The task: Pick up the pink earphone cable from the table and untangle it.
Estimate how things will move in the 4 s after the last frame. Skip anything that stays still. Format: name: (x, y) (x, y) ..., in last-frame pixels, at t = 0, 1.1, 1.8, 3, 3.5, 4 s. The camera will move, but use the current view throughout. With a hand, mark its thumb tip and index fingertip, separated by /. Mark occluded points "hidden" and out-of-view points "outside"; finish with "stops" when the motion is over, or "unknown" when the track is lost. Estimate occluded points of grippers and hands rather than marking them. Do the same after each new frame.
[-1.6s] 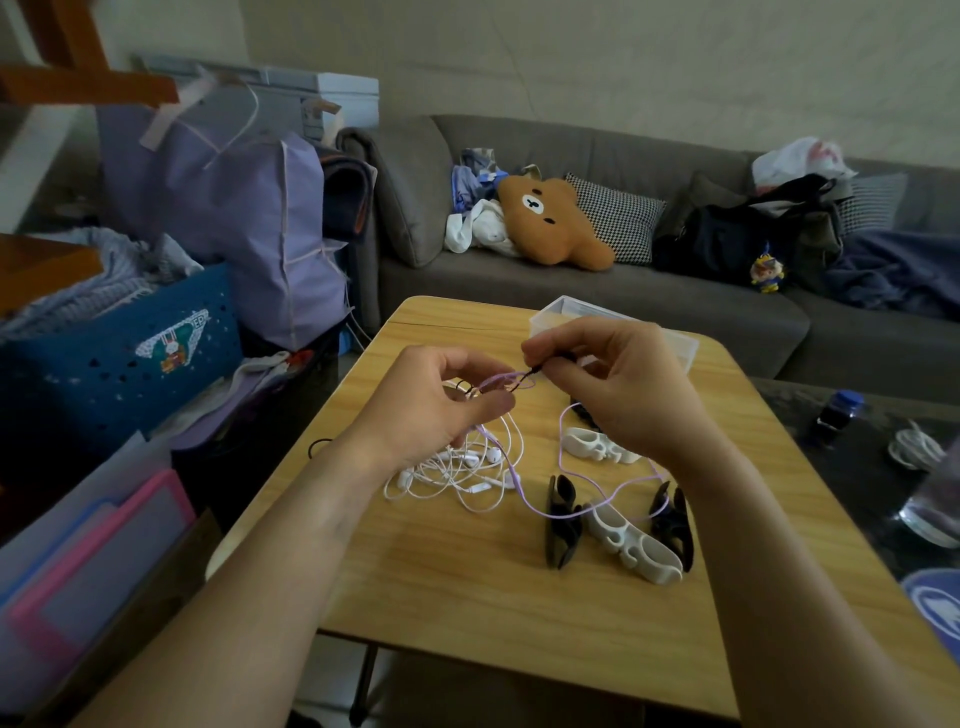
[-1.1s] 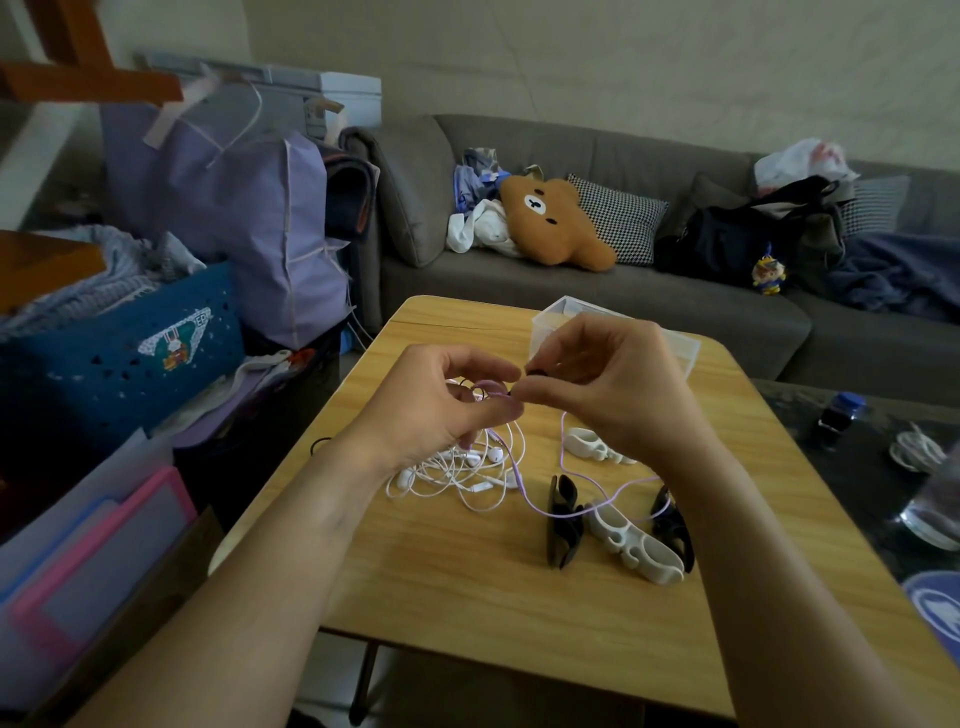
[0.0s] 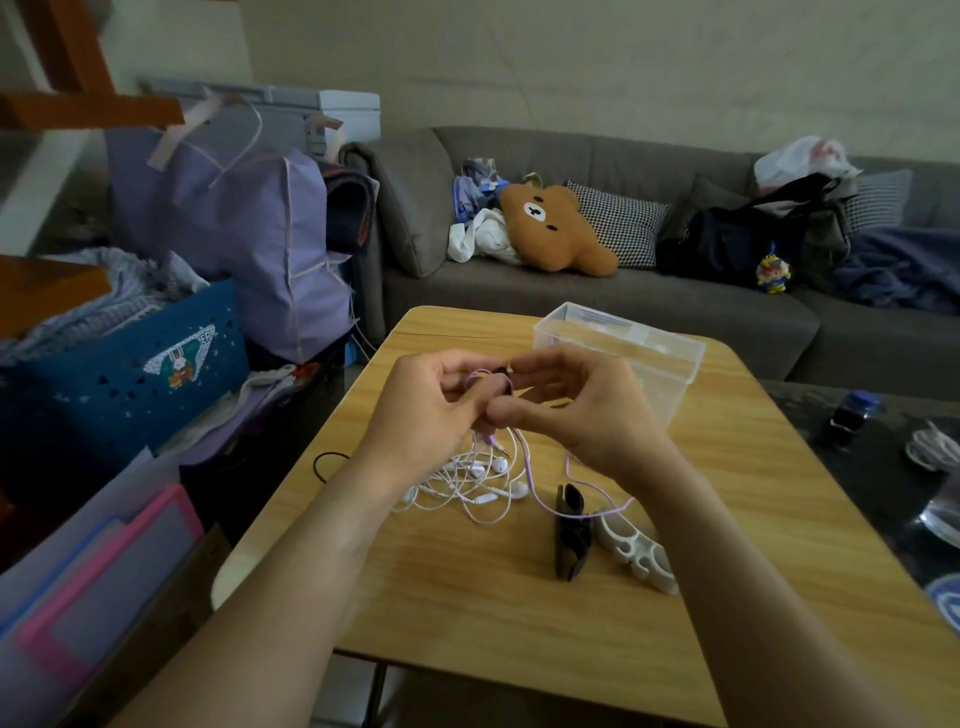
pink earphone cable: (502, 420) (492, 413) (485, 377) (522, 380) (622, 324) (545, 402)
tangle of white and black earphones: (465, 470) (460, 460) (457, 468) (459, 449) (483, 478) (499, 494)
left hand: (499, 383)/(507, 365) (471, 356)/(474, 362) (464, 300)/(474, 331) (360, 381)/(321, 370) (494, 401)/(499, 417) (526, 384)/(519, 412)
right hand: (490, 416)/(508, 371) (540, 354)/(521, 384) (492, 410)/(491, 413) (566, 347)/(534, 340) (758, 261)/(696, 264) (504, 419)/(517, 413)

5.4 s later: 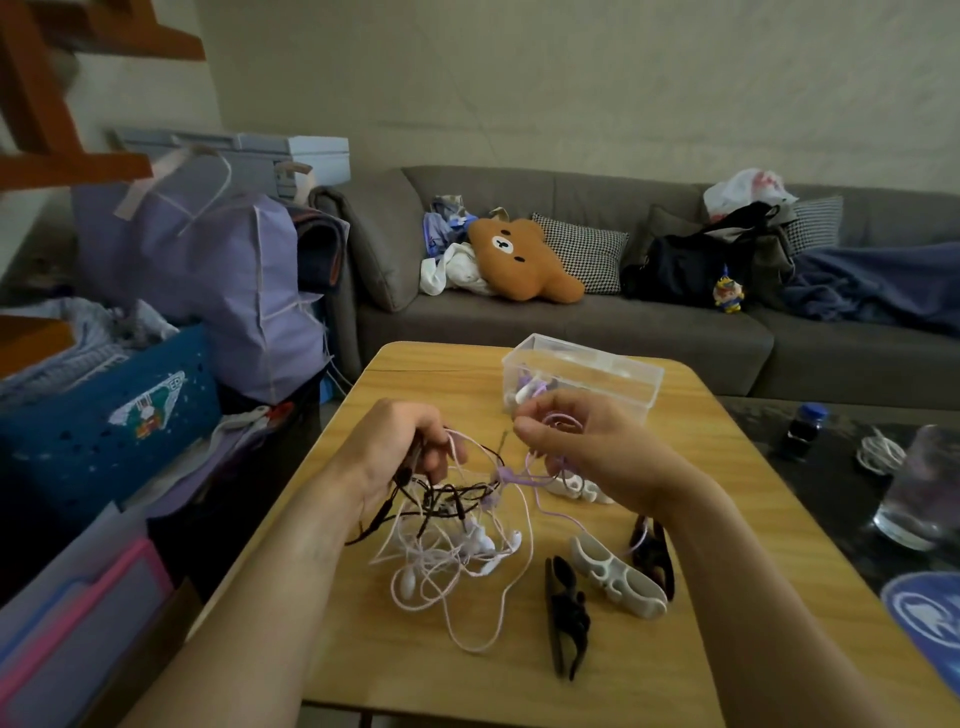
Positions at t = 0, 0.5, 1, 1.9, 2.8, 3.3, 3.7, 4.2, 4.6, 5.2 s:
pink earphone cable: (533, 465) (541, 458) (532, 449) (568, 452) (562, 411) (587, 410) (555, 427) (523, 433) (523, 428) (533, 441)
tangle of white and black earphones: (447, 533) (454, 502) (487, 502) (468, 504) (489, 512) stops
left hand: (441, 433)/(455, 461) (441, 380)/(459, 400) (460, 393)/(468, 371) (431, 404)/(436, 389) (553, 433)/(560, 411) (432, 363)/(456, 365) (417, 367)/(438, 376) (497, 395)/(500, 391) (461, 355)/(475, 400) (530, 388)/(530, 377)
right hand: (516, 430)/(515, 425) (526, 438)/(528, 428) (506, 404)/(503, 409) (537, 416)/(537, 430) (590, 336)/(541, 340) (644, 346)/(597, 358) (655, 361)/(630, 372) (507, 410)/(504, 407) (544, 376)/(548, 368) (537, 378)/(532, 362)

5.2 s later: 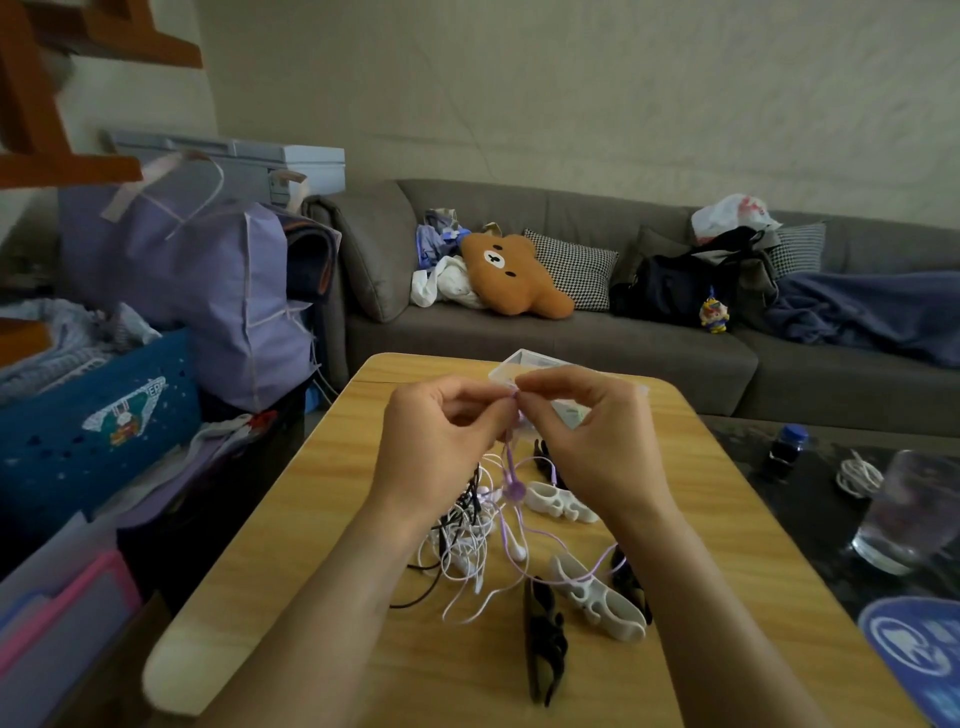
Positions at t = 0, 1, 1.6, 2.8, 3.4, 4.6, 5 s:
pink earphone cable: (514, 458) (510, 495) (497, 496) (511, 497) (500, 504) (511, 496) (509, 493)
left hand: (513, 404)/(513, 393) (524, 462)/(516, 456) (510, 447)/(501, 450) (512, 452)/(505, 454) (493, 452)/(502, 449) (519, 441)/(527, 437) (509, 433)/(487, 432)
right hand: (520, 394)/(515, 379) (524, 443)/(532, 458) (500, 444)/(511, 453) (533, 449)/(544, 454) (510, 454)/(502, 444) (509, 424)/(514, 444) (505, 438)/(516, 439)

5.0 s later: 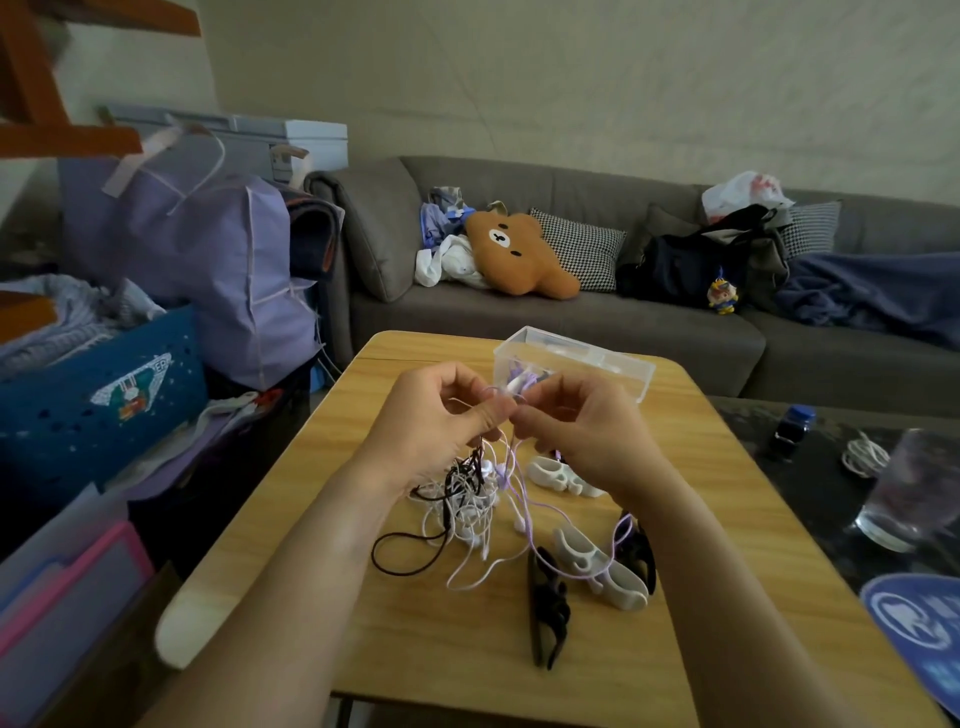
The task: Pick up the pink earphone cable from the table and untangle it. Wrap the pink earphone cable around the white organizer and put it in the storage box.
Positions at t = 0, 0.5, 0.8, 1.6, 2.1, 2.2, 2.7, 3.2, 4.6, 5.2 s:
pink earphone cable: (513, 465) (509, 459) (511, 450) (524, 445) (523, 447) (525, 448) (534, 437) (531, 445) (600, 423) (633, 417)
left hand: (514, 405)/(492, 405) (488, 415)/(474, 404) (483, 402)/(480, 382) (495, 403)/(509, 403) (503, 421)/(503, 420) (499, 416)/(495, 414) (511, 397)/(506, 400) (492, 379)/(501, 399) (444, 390)/(444, 362) (478, 336)/(500, 365)
right hand: (509, 411)/(521, 411) (504, 403)/(515, 400) (530, 388)/(535, 389) (523, 413)/(523, 393) (525, 408)/(525, 387) (525, 403)/(526, 388) (532, 378)/(533, 367) (526, 396)/(531, 391) (636, 367)/(649, 363) (696, 397)/(701, 435)

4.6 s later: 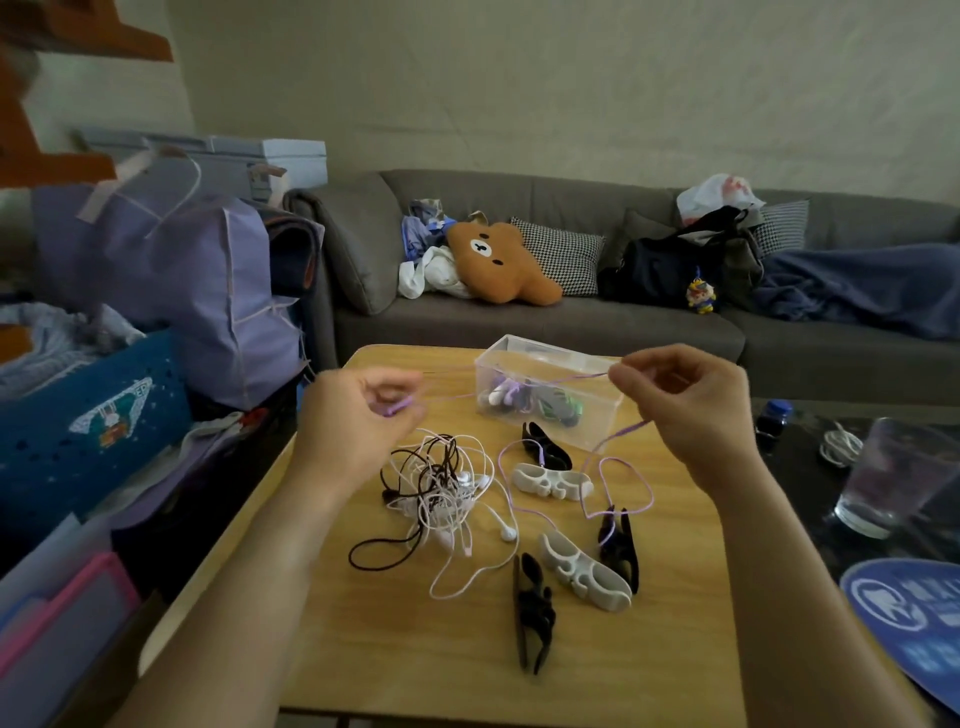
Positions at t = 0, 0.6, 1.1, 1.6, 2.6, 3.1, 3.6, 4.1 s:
pink earphone cable: (578, 428) (610, 420) (621, 479) (578, 483) (548, 462) (519, 456) (513, 457) (505, 453)
left hand: (424, 402)/(423, 375) (455, 347)/(477, 376) (601, 450)/(604, 441) (552, 495)/(544, 507) (497, 426)/(506, 448) (499, 461)/(516, 469) (478, 422)/(483, 419) (489, 455)/(513, 453)
right hand: (610, 371)/(622, 367) (670, 397)/(677, 434) (616, 460)/(619, 458) (568, 482)/(574, 488) (517, 425)/(510, 414) (524, 444)/(515, 479) (481, 471)/(482, 509) (489, 466)/(500, 493)

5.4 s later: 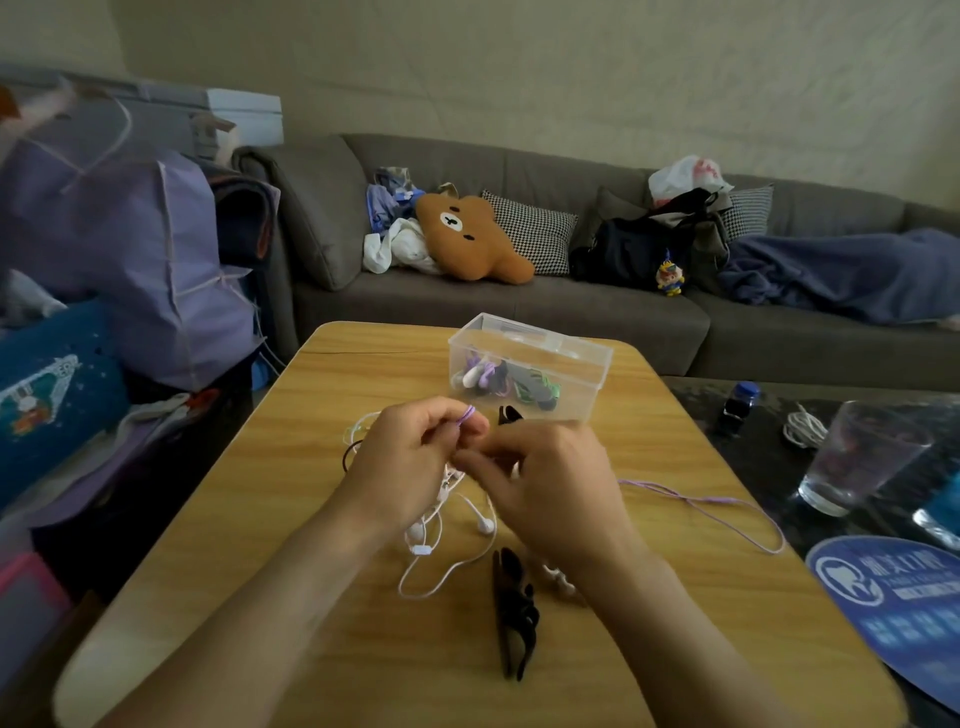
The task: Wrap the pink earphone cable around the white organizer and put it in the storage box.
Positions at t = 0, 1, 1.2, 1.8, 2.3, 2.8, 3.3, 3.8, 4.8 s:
pink earphone cable: (473, 423) (497, 398) (609, 489) (455, 409) (511, 452) (438, 398) (495, 421) (499, 446) (491, 413)
left hand: (452, 428)/(484, 432) (454, 381)/(464, 425) (465, 401)/(478, 449) (432, 404)/(468, 387) (500, 444)/(488, 484) (428, 384)/(447, 354) (502, 449)/(522, 400) (485, 459)/(485, 467) (522, 435)/(530, 393)
right hand: (456, 445)/(463, 456) (512, 433)/(529, 365) (465, 414)/(454, 405) (444, 454)/(436, 465) (546, 421)/(552, 413) (485, 457)/(481, 455) (514, 447)/(515, 464) (545, 416)/(579, 419) (502, 464)/(500, 494)

